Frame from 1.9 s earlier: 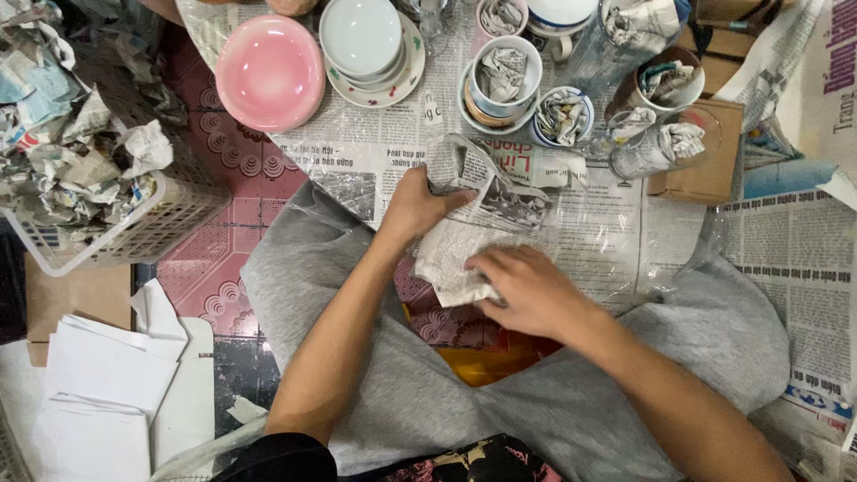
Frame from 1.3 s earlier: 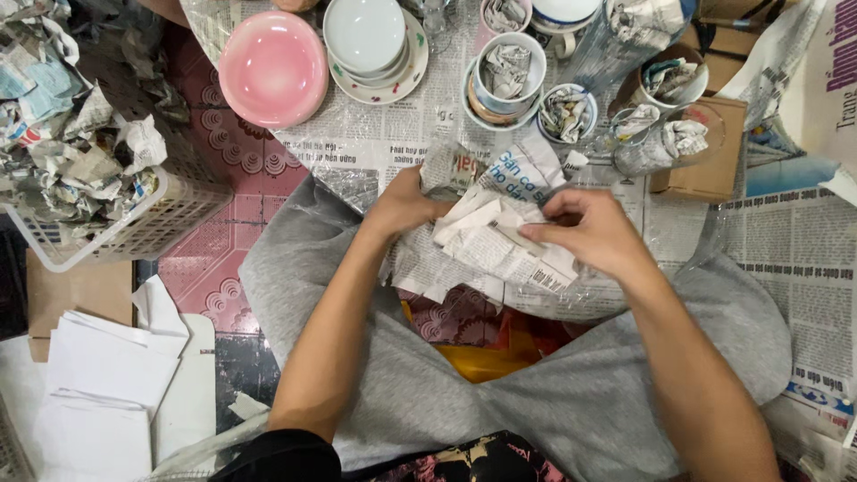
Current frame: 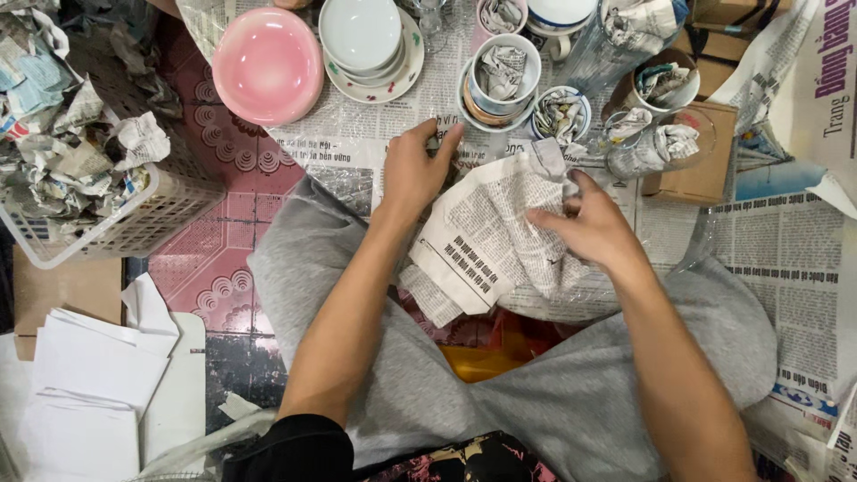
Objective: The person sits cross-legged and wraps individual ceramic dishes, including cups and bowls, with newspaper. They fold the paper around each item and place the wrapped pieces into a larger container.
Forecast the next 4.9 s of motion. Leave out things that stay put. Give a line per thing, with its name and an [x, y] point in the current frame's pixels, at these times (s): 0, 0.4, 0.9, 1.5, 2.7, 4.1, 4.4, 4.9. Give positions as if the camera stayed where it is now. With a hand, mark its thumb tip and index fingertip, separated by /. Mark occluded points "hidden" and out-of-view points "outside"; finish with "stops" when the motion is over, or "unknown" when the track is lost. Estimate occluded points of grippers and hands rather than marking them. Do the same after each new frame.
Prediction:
newspaper sheet with colour photo: [493, 230] [493, 234] [495, 240] [513, 237] [521, 227] [505, 216] [505, 221] [504, 211]
left hand: [462, 128]/[442, 143] [432, 188]/[453, 105] [459, 160]/[452, 164] [464, 198]/[469, 172] [491, 247]/[481, 175] [413, 164]/[408, 156] [380, 144]/[360, 142] [388, 251]/[402, 199]
right hand: [531, 214]/[562, 170] [557, 201]/[564, 189] [559, 246]/[545, 232] [575, 173]/[578, 159] [475, 279]/[508, 196] [458, 260]/[465, 191] [459, 280]/[461, 206] [504, 310]/[465, 265]

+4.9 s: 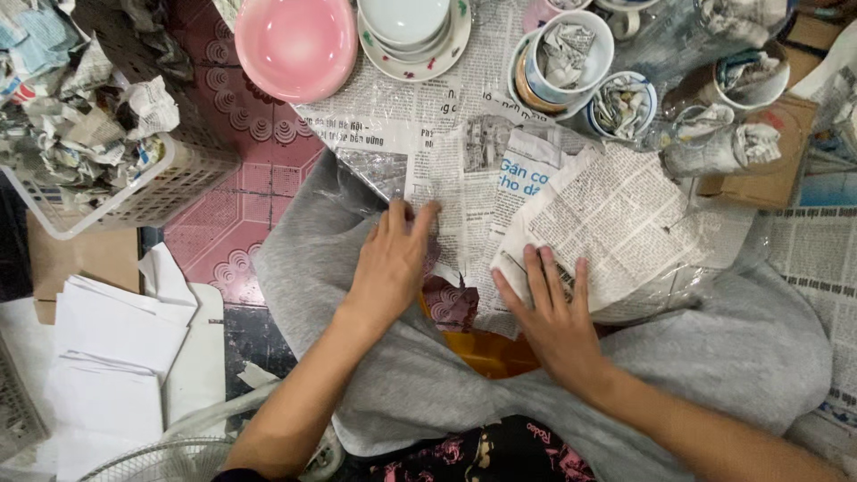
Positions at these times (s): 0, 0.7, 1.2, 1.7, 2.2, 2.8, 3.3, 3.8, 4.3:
newspaper sheet with colour photo: [542, 217] [508, 212] [505, 215] [511, 211] [486, 203] [509, 224] [525, 207] [523, 222] [545, 233]
left hand: [416, 254]/[434, 202] [483, 305]/[511, 284] [509, 299]/[527, 247] [506, 270]/[511, 244] [468, 270]/[468, 251] [477, 293]/[473, 267] [483, 264]/[471, 235] [473, 252]/[478, 232] [504, 296]/[505, 244]
right hand: [533, 317]/[497, 272] [547, 240]/[567, 217] [560, 209]/[574, 168] [634, 206]/[637, 193] [584, 259]/[584, 245] [529, 248]/[524, 236] [521, 255]/[517, 226] [528, 245]/[529, 212] [541, 232]/[535, 217]

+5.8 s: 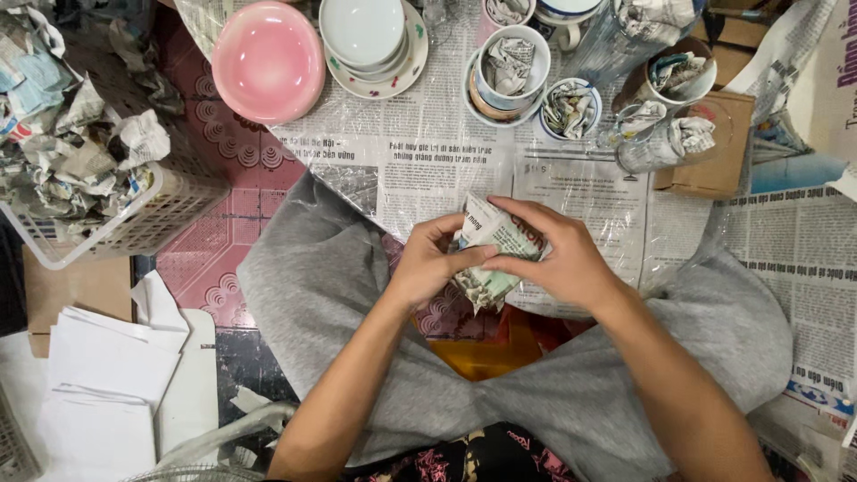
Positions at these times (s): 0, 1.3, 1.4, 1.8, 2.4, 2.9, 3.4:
newspaper sheet with colour photo: [493, 248] [547, 172] [547, 172] [554, 154] hidden hidden hidden
left hand: [493, 254]/[496, 226] [558, 178]/[554, 159] [555, 166]/[550, 152] [554, 139]/[554, 125] [467, 61]/[474, 56] [484, 82]/[489, 77] [469, 75]/[476, 63]
right hand: [493, 265]/[496, 197] [552, 200]/[575, 163] [563, 202]/[598, 154] [582, 176]/[582, 153] outside outside outside

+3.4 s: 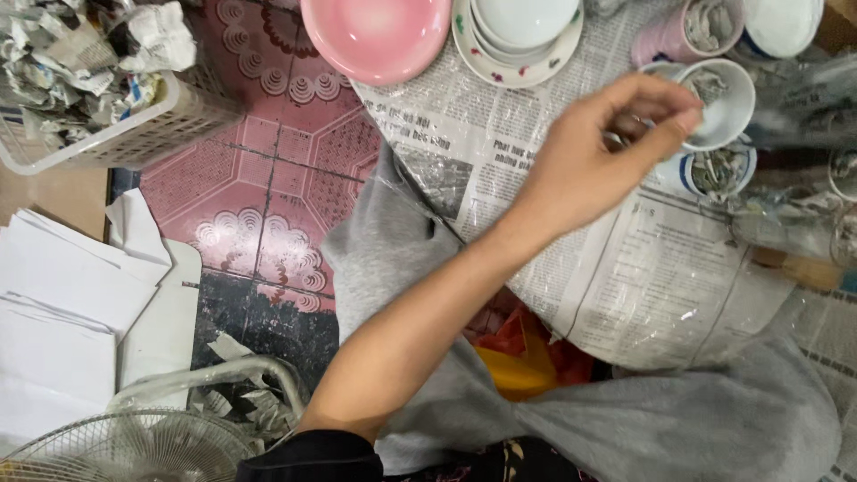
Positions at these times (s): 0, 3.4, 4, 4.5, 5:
newspaper sheet with blue headline: hidden outside [584, 162] [569, 147] [727, 253]
clear glass lined with newspaper: hidden outside hidden hidden [535, 114]
left hand: [684, 129]/[692, 113] outside [587, 103]/[552, 83] [548, 116]/[541, 87] [696, 271]/[748, 221]
right hand: [691, 2]/[685, 9] outside [536, 187]/[607, 116] [522, 185]/[611, 89] [632, 290]/[787, 194]

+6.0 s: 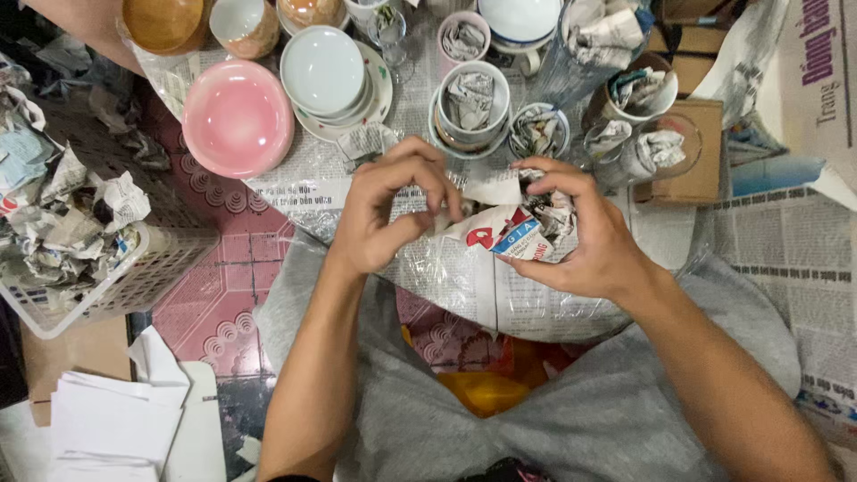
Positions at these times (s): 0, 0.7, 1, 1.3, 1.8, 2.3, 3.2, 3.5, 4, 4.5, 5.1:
newspaper sheet with blue headline: [520, 221] [530, 209] [520, 221] [518, 227] [528, 227] [513, 216] [507, 266] [494, 297] [503, 282] [514, 290] [482, 290]
small cream ceramic cup: hidden hidden hidden hidden hidden [534, 210] [532, 235] [507, 270] [521, 248] [528, 263] [514, 269]
left hand: [427, 226]/[435, 210] [452, 196]/[423, 195] [477, 266]/[524, 243] [499, 267]/[528, 235] [502, 269]/[497, 256] [508, 288]/[504, 271] [447, 193]/[510, 205] [493, 181]/[533, 212] [500, 196]/[531, 212] [515, 206]/[543, 224] [509, 217]/[540, 232]
right hand: [505, 261]/[536, 186] [521, 253]/[553, 177] [516, 262]/[531, 181] [519, 272]/[518, 199] [519, 273]/[545, 215] [535, 229]/[571, 210] [537, 252]/[580, 239] [524, 283]/[534, 261] [512, 260]/[517, 237] [515, 242]/[510, 229] [513, 303]/[503, 283]

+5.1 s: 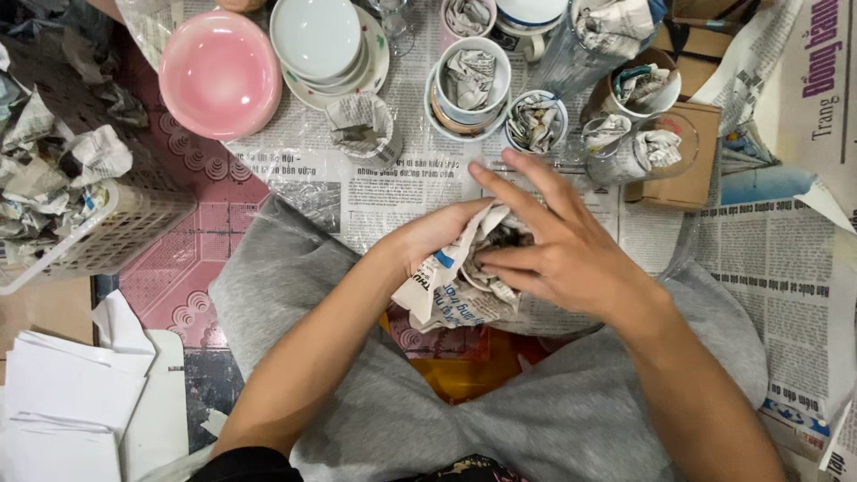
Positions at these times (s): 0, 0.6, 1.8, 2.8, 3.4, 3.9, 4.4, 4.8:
newspaper sheet with blue headline: [462, 272] [466, 271] [466, 261] [490, 213] [476, 211] [445, 231] [411, 251] [374, 264]
small cream ceramic cup: [495, 254] [480, 260] [486, 238] [473, 244] [468, 241] [469, 243] [483, 240] [494, 230]
left hand: [493, 201]/[524, 218] [478, 206]/[504, 210] [475, 179]/[506, 194] [456, 207]/[482, 210] [422, 172]/[465, 184] [428, 193]/[433, 197] [375, 238]/[378, 226] [335, 274]/[344, 254]
right hand: [491, 285]/[482, 265] [519, 246]/[518, 241] [503, 255]/[503, 232] [522, 190]/[563, 155] [492, 232]/[508, 229] [489, 238]/[506, 234] [500, 234]/[514, 227] [504, 226]/[526, 216]

